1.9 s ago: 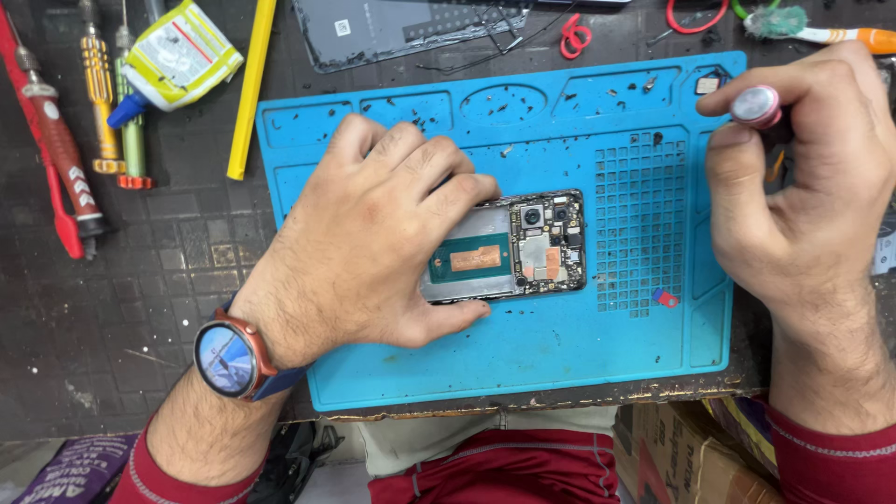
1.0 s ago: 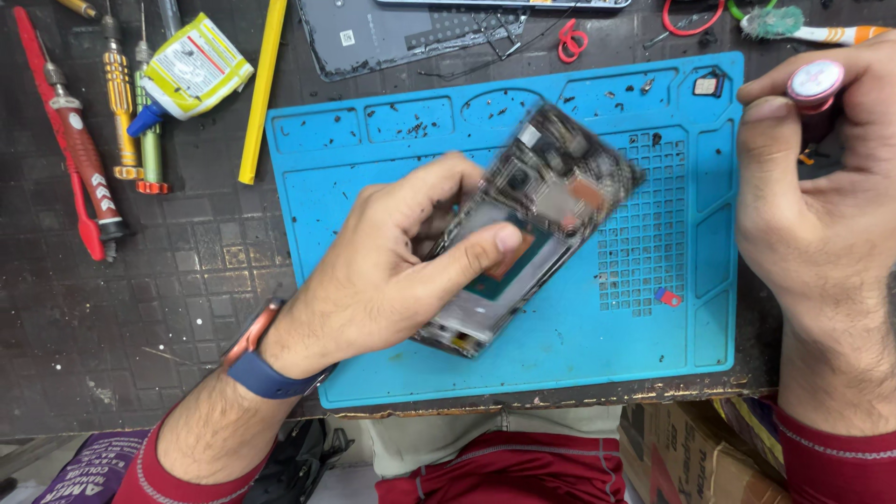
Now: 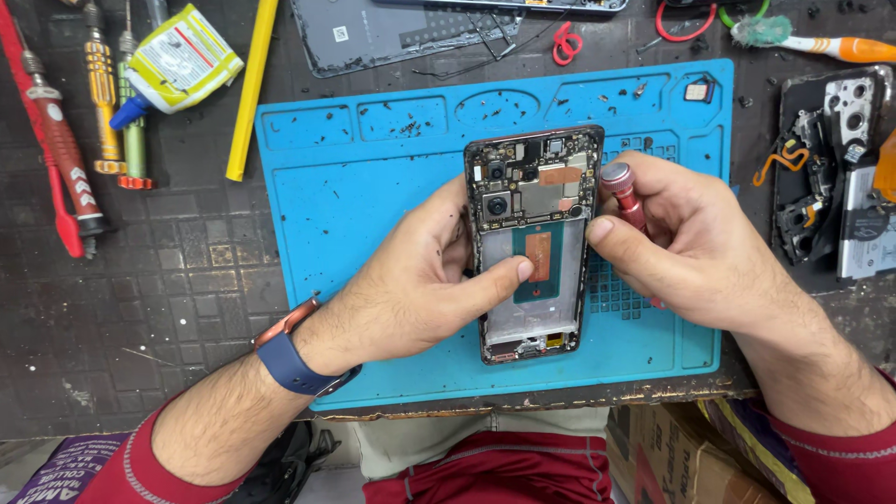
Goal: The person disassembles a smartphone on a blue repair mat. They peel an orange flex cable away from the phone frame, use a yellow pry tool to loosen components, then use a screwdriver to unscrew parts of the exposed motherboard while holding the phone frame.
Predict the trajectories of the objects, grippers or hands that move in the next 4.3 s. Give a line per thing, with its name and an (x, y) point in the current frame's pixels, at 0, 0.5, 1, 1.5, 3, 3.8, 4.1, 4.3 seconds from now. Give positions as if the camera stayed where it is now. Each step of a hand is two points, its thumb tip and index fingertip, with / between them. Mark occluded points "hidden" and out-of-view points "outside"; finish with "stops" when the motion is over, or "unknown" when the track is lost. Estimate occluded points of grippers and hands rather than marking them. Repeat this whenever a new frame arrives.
open smartphone frame with exposed motherboard: (532, 245) (544, 260) (552, 257) (495, 190) (485, 181) (488, 183) (496, 190) (500, 192)
red precision screwdriver with silver cap: (630, 207) (695, 153) (677, 177) (673, 215) (635, 228) (648, 230) (663, 220) (672, 216)
left hand: (520, 272)/(529, 176) (530, 280)/(541, 185) (531, 311)/(536, 208) (503, 247)/(473, 117) (498, 238)/(453, 125) (504, 242)/(458, 126) (509, 255)/(469, 131) (514, 255)/(477, 131)
right hand: (595, 229)/(577, 214) (665, 183)/(648, 165) (640, 205)/(638, 198) (624, 260)/(620, 207) (623, 254)/(606, 220) (626, 265)/(610, 224) (635, 254)/(624, 219) (641, 254)/(633, 216)

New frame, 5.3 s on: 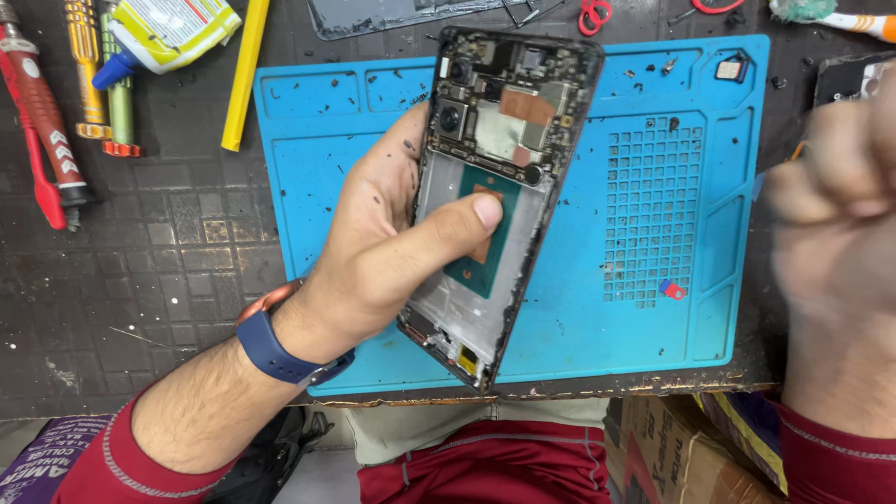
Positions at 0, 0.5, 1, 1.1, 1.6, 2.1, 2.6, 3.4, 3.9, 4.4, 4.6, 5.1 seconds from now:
open smartphone frame with exposed motherboard: (487, 210) (482, 208) (486, 227) (484, 230) (485, 221) (488, 223) (490, 226) (510, 264) (514, 277) (521, 289) stops
red precision screwdriver with silver cap: (767, 144) (817, 107) outside outside (811, 135) (789, 139) (784, 138) (656, 205) (629, 214) stops
left hand: (487, 206)/(503, 122) (491, 200)/(523, 123) (474, 224)/(515, 127) (484, 219)/(521, 136) (467, 225)/(518, 135) (462, 232)/(524, 135) (470, 204)/(515, 133) (493, 280)/(543, 165) (491, 311)/(542, 160) (502, 332)/(557, 175) stops
right hand: (895, 122)/(872, 182) (793, 139)/(761, 162) outside outside/(888, 150) (771, 142)/(758, 142) (746, 145)/(736, 142) (746, 146)/(733, 142) (609, 218)/(603, 186) (588, 223)/(574, 187) (581, 225)/(584, 200) (582, 218)/(592, 203) (582, 213)/(593, 201)

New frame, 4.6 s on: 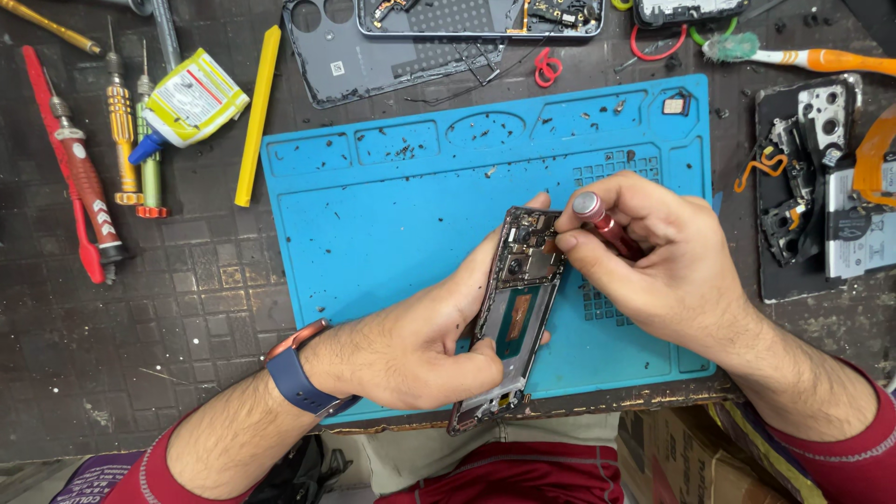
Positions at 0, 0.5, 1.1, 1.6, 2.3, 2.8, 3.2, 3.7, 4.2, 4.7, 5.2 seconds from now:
open smartphone frame with exposed motherboard: (514, 315) (515, 313) (506, 282) (510, 267) (506, 242) (411, 239) (422, 237) (467, 236) (484, 234) (483, 214) (473, 227)
red precision screwdriver with silver cap: (612, 232) (610, 232) (652, 216) (687, 192) (711, 172) (712, 174) (690, 184) (670, 207) (585, 322) (593, 313) (648, 247)
left hand: (499, 358)/(539, 208) (497, 355)/(541, 205) (475, 309)/(531, 198) (488, 277)/(517, 174) (480, 232)/(482, 156) (368, 197)/(489, 190) (386, 240)/(447, 163) (474, 245)/(481, 159) (483, 238)/(478, 166) (454, 244)/(464, 154) (443, 266)/(484, 125)
right hand: (570, 241)/(578, 227) (569, 237)/(578, 225) (602, 213)/(621, 200) (639, 190)/(657, 177) (665, 175)/(689, 158) (666, 175)/(689, 160) (650, 184)/(665, 169) (623, 199)/(637, 182) (563, 320)/(559, 311) (572, 303)/(567, 296) (604, 208)/(628, 203)

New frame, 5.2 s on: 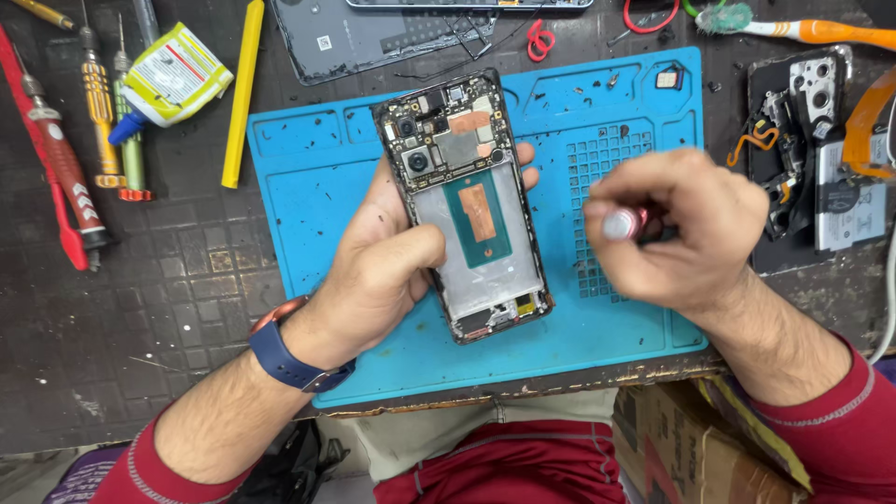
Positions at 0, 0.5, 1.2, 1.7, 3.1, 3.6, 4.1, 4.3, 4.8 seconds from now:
open smartphone frame with exposed motherboard: (466, 209) (502, 211) (507, 230) (499, 244) (518, 240) (521, 249) (531, 249) (527, 241) (455, 177)
red precision screwdriver with silver cap: (641, 225) (630, 150) (659, 139) (608, 144) (535, 272) (520, 249) (553, 243) (637, 209) (779, 119)
left hand: (437, 249)/(476, 104) (466, 210)/(493, 159) (466, 217)/(505, 164) (452, 238)/(503, 175) (457, 284)/(531, 180) (461, 284)/(529, 184) (492, 278)/(530, 180) (486, 276)/(524, 178) (443, 234)/(437, 112)
right hand: (597, 187)/(620, 181) (593, 120)/(625, 121) (614, 131)/(659, 100) (577, 150)/(593, 118) (522, 255)/(500, 232) (514, 240)/(514, 219) (543, 238)/(544, 222) (584, 222)/(596, 221) (772, 137)/(714, 184)

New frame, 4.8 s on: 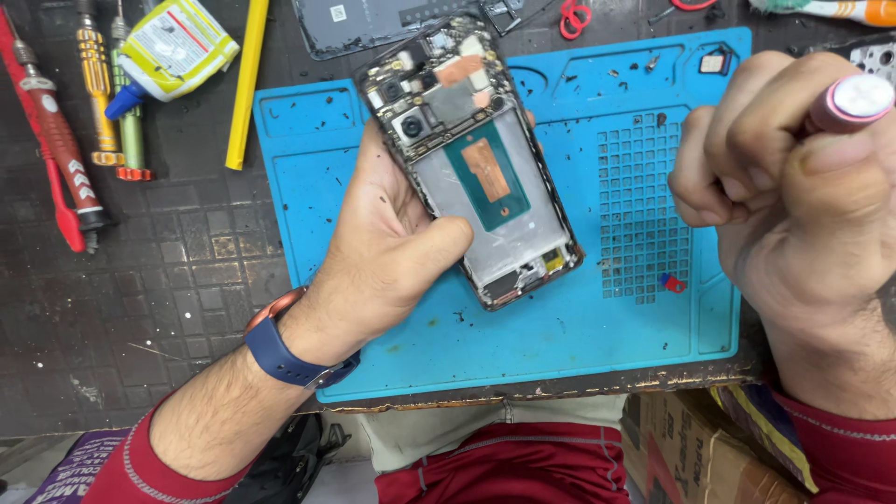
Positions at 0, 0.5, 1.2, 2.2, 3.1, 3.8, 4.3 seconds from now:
open smartphone frame with exposed motherboard: (472, 165) (468, 162) (515, 199) (496, 231) (485, 223) (487, 232) (464, 193)
red precision screwdriver with silver cap: (840, 111) (681, 150) (646, 182) (617, 193) (607, 208) (601, 215) (706, 140)
left hand: (457, 225)/(455, 95) (459, 228)/(473, 94) (526, 285)/(511, 118) (523, 278)/(526, 161) (500, 250)/(499, 147) (504, 267)/(521, 180) (477, 213)/(486, 133)
right hand: (834, 131)/(755, 181) (631, 164)/(647, 146) (588, 200)/(597, 185) (596, 215)/(594, 217) (566, 214)/(576, 192) (573, 219)/(590, 195) (705, 161)/(685, 192)

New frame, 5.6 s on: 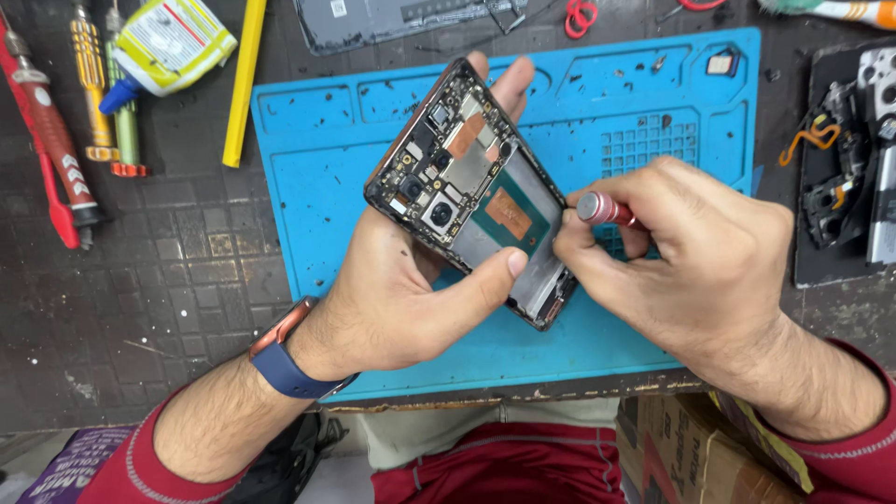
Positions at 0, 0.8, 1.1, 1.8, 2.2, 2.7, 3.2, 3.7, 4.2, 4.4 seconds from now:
open smartphone frame with exposed motherboard: (479, 199) (494, 223) (492, 228) (465, 213) (448, 197) (451, 205) (456, 211) (478, 222) stops
red precision screwdriver with silver cap: (616, 213) (604, 220) (597, 212) (648, 164) (665, 165) (674, 152) (669, 157) (658, 164) (585, 218) (585, 214)
left hand: (514, 259)/(478, 95) (534, 293)/(481, 118) (521, 282)/(480, 104) (479, 248)/(496, 91) (463, 216)/(467, 94) (483, 219)/(475, 100) (474, 223)/(492, 94) (480, 231)/(522, 111) (491, 223)/(520, 113) (498, 220)/(517, 119)
right hand: (582, 208)/(596, 203) (571, 232)/(596, 219) (572, 234)/(587, 206) (637, 212)/(622, 223) (643, 182)/(640, 215) (650, 162)/(629, 167) (639, 162)/(625, 167) (619, 171)/(618, 179) (565, 226)/(557, 200) (564, 223)/(553, 192)

